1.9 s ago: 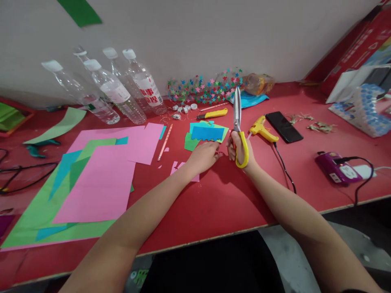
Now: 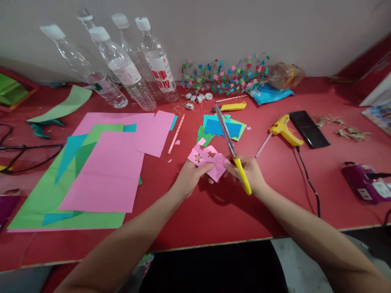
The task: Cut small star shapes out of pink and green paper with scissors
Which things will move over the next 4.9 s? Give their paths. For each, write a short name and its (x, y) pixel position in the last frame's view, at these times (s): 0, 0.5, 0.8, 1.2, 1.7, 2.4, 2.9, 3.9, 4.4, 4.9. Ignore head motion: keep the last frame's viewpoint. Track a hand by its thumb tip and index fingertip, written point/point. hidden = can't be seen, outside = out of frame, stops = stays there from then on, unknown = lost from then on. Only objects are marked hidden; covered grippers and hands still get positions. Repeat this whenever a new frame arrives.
yellow-handled scissors: (234, 154) (229, 161) (223, 167) (225, 167) stops
small pink paper with star cutouts: (209, 160) (178, 151) (171, 150) (172, 144) (179, 134) (183, 136) (180, 134) (184, 136) stops
left hand: (217, 164)/(215, 165) (190, 152)/(193, 156) (183, 149)/(187, 156) (185, 144)/(188, 150) (192, 136)/(195, 145) (195, 136)/(203, 146) (192, 135)/(199, 146) (196, 138)/(201, 146) (195, 138)/(198, 148) (195, 138)/(200, 149)
right hand: (221, 163)/(232, 169) (217, 175)/(230, 175) (214, 185)/(227, 182) (218, 183)/(228, 182) (220, 174)/(228, 184) (218, 177)/(223, 186) (221, 178)/(224, 186) (220, 175)/(230, 186) (221, 175)/(231, 186) (220, 174)/(233, 186)

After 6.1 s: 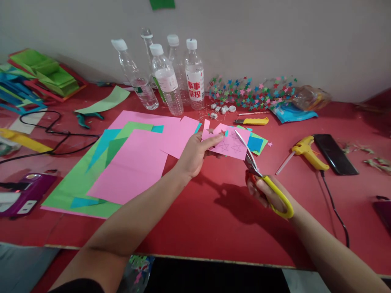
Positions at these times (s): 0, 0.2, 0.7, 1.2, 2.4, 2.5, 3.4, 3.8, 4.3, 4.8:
small pink paper with star cutouts: (225, 141) (222, 141) (221, 148) (220, 148) (226, 151) (226, 151) (226, 149) (226, 152) (231, 153) (233, 155)
left hand: (223, 134)/(222, 136) (214, 122)/(214, 115) (221, 141)/(219, 136) (223, 143)/(224, 132) (229, 148)/(223, 140) (226, 147)/(225, 134) (224, 145)/(223, 135) (230, 147)/(224, 144) (236, 149)/(228, 148) (237, 150)/(228, 150)

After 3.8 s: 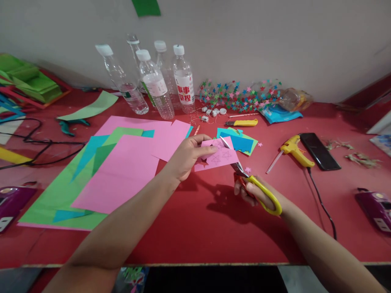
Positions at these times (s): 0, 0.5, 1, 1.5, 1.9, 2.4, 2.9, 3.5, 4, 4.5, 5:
yellow-handled scissors: (245, 175) (245, 177) (245, 179) (245, 178) (247, 177) (258, 165) (246, 171) (243, 175) (241, 177) stops
small pink paper with star cutouts: (216, 154) (221, 155) (222, 157) (222, 156) (221, 156) (234, 134) (211, 133) (211, 125) (207, 126) stops
left hand: (220, 149)/(214, 146) (225, 151)/(218, 149) (226, 151)/(218, 152) (225, 151)/(219, 151) (224, 151)/(217, 151) (209, 136)/(210, 140) (219, 143)/(221, 145) (219, 142)/(214, 145) (214, 141)/(209, 147) stops
right hand: (246, 185)/(239, 197) (243, 186)/(239, 196) (238, 182)/(240, 199) (239, 182)/(241, 198) (239, 182)/(244, 196) (253, 168)/(248, 187) (237, 178)/(242, 193) (235, 182)/(241, 197) (238, 188)/(239, 197) (238, 189)/(240, 198) (235, 186)/(241, 199)

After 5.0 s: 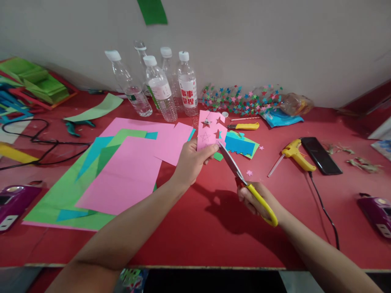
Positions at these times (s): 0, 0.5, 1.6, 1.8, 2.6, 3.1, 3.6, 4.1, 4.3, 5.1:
small pink paper with star cutouts: (211, 130) (211, 130) (208, 139) (211, 141) (214, 143) (213, 144) (209, 142) (218, 125) stops
left hand: (218, 145)/(212, 153) (218, 146)/(213, 152) (216, 143)/(213, 144) (219, 146)/(213, 152) (220, 149)/(215, 155) (221, 151)/(216, 156) (218, 147)/(214, 151) (218, 145)/(213, 146) (219, 144)/(217, 147) (220, 145)/(218, 144)
right hand: (237, 189)/(243, 201) (236, 189)/(244, 202) (242, 187)/(243, 202) (245, 187)/(243, 202) (242, 186)/(243, 204) (242, 185)/(244, 201) (239, 188)/(246, 201) (240, 187)/(245, 199) (238, 186)/(243, 199) (241, 190)/(242, 202)

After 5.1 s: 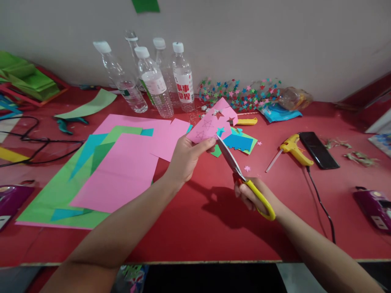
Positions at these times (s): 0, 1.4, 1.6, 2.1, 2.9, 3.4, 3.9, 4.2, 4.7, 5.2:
small pink paper with star cutouts: (213, 122) (218, 127) (218, 127) (219, 130) (218, 129) (215, 123) (209, 127) (209, 128) (213, 128) (223, 135)
left hand: (216, 140)/(214, 140) (213, 138)/(210, 142) (213, 139)/(210, 142) (215, 141)/(211, 144) (214, 141)/(211, 142) (217, 141)/(215, 142) (214, 143)/(211, 149) (214, 143)/(212, 147) (216, 143)/(213, 148) (209, 136)/(203, 142)
right hand: (238, 186)/(240, 197) (237, 186)/(244, 199) (237, 185)/(244, 200) (238, 185)/(242, 199) (238, 185)/(242, 199) (240, 184)/(241, 199) (233, 183)/(232, 202) (231, 183)/(233, 202) (235, 183)/(240, 199) (234, 186)/(240, 200)

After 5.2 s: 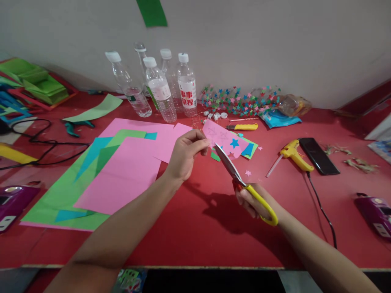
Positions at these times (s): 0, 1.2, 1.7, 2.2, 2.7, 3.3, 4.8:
left hand: (212, 141)/(206, 147) (217, 147)/(213, 152) (217, 147)/(212, 152) (217, 146)/(212, 152) (217, 147)/(212, 152) (216, 148)/(211, 153) (213, 142)/(210, 148)

